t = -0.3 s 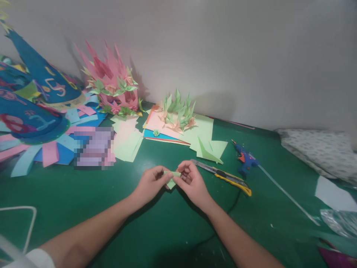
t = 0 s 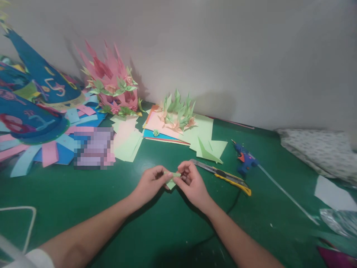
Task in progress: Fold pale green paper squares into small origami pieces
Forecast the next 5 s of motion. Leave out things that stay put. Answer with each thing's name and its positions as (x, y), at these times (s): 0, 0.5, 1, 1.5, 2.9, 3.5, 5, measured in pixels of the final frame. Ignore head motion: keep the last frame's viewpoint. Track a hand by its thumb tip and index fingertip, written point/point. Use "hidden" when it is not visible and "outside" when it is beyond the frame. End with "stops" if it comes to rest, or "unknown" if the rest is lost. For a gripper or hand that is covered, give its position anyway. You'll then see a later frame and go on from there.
left hand: (172, 174)/(170, 179) (175, 177)/(168, 168) (175, 179)/(168, 169) (174, 179)/(169, 170) (174, 174)/(170, 176) (175, 177)/(170, 180) (173, 173)/(171, 176)
right hand: (175, 177)/(180, 170) (177, 176)/(178, 174) (176, 178)/(173, 179) (176, 178)/(172, 179) (178, 176)/(178, 170) (178, 176)/(180, 169) (177, 174)/(178, 174)

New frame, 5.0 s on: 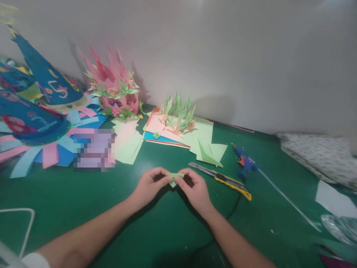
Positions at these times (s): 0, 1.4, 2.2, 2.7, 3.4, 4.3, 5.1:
left hand: (173, 177)/(171, 180) (174, 175)/(178, 173) (176, 181)/(178, 179) (174, 179)/(169, 172) (175, 183)/(172, 176) (176, 181)/(173, 177) (174, 176)/(169, 180)
right hand: (177, 177)/(178, 177) (176, 178)/(176, 182) (176, 179)/(182, 179) (175, 183)/(177, 185) (177, 179)/(178, 167) (176, 178)/(181, 169) (178, 177)/(179, 175)

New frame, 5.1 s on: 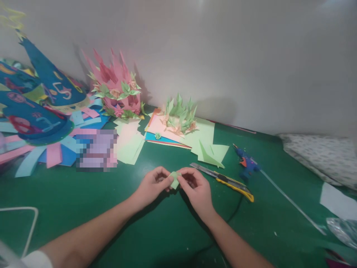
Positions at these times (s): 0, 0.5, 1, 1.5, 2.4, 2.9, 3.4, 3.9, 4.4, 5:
left hand: (175, 177)/(170, 180) (174, 176)/(171, 180) (174, 176)/(170, 180) (175, 178)/(171, 181) (175, 178)/(172, 179) (174, 180)/(172, 182) (172, 184)/(171, 186) (174, 185)/(170, 186) (173, 180)/(171, 182) (174, 179)/(171, 179)
right hand: (180, 177)/(180, 175) (179, 181)/(173, 181) (180, 179)/(175, 178) (180, 181)/(172, 180) (177, 178)/(174, 176) (177, 180)/(173, 177) (177, 181)/(175, 183) (177, 180)/(175, 184) (178, 184)/(171, 183) (180, 182)/(174, 180)

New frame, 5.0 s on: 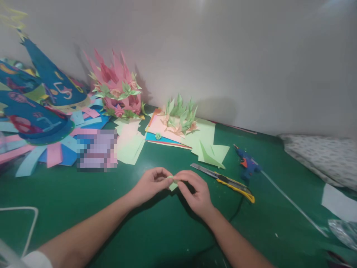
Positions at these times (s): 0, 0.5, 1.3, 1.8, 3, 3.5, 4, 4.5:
left hand: (174, 179)/(171, 180) (175, 180)/(172, 177) (174, 183)/(175, 185) (175, 185)/(174, 187) (174, 183)/(173, 185) (177, 184)/(175, 181) stops
right hand: (181, 183)/(175, 180) (179, 179)/(175, 180) (178, 184)/(177, 185) (178, 185)/(179, 188) (177, 181)/(179, 181) stops

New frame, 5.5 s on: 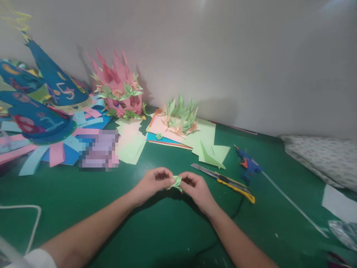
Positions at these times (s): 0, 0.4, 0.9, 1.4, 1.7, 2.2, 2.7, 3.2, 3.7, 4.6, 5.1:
small folded pale green paper: (176, 183) (178, 179) (176, 181) (176, 181) (176, 181) (174, 183) (175, 182) (175, 183) (173, 176) (170, 174) (173, 178)
left hand: (176, 179)/(173, 181) (174, 180)/(175, 177) (177, 181)/(174, 180) (177, 180)/(174, 180) (175, 180)/(176, 180) (176, 182)/(178, 181) (176, 181)/(178, 178) (176, 184)/(179, 181) (175, 176)/(174, 172) (170, 178)/(165, 173) (170, 183)/(170, 182)
right hand: (177, 181)/(177, 182) (181, 178)/(181, 181) (178, 179)/(178, 180) (178, 179)/(177, 179) (178, 179)/(178, 180) (179, 181)/(179, 183) (180, 180)/(179, 183) (180, 184)/(178, 189) (180, 178)/(178, 174) (177, 183)/(172, 182) (178, 181)/(176, 182)

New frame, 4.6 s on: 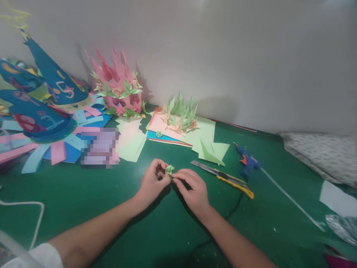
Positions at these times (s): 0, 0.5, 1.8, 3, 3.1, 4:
small folded pale green paper: (170, 170) (173, 175) (177, 170) (175, 173) (175, 173) (172, 179)
left hand: (170, 175)/(165, 170) (170, 180)/(170, 178) (172, 172)/(177, 167) (175, 175)/(177, 169) (176, 175)/(178, 170) (174, 170)/(174, 173)
right hand: (177, 179)/(172, 178) (178, 178)/(176, 178) (183, 172)/(181, 171) (183, 172)/(181, 175) (183, 172)/(181, 175) (180, 178)/(176, 180)

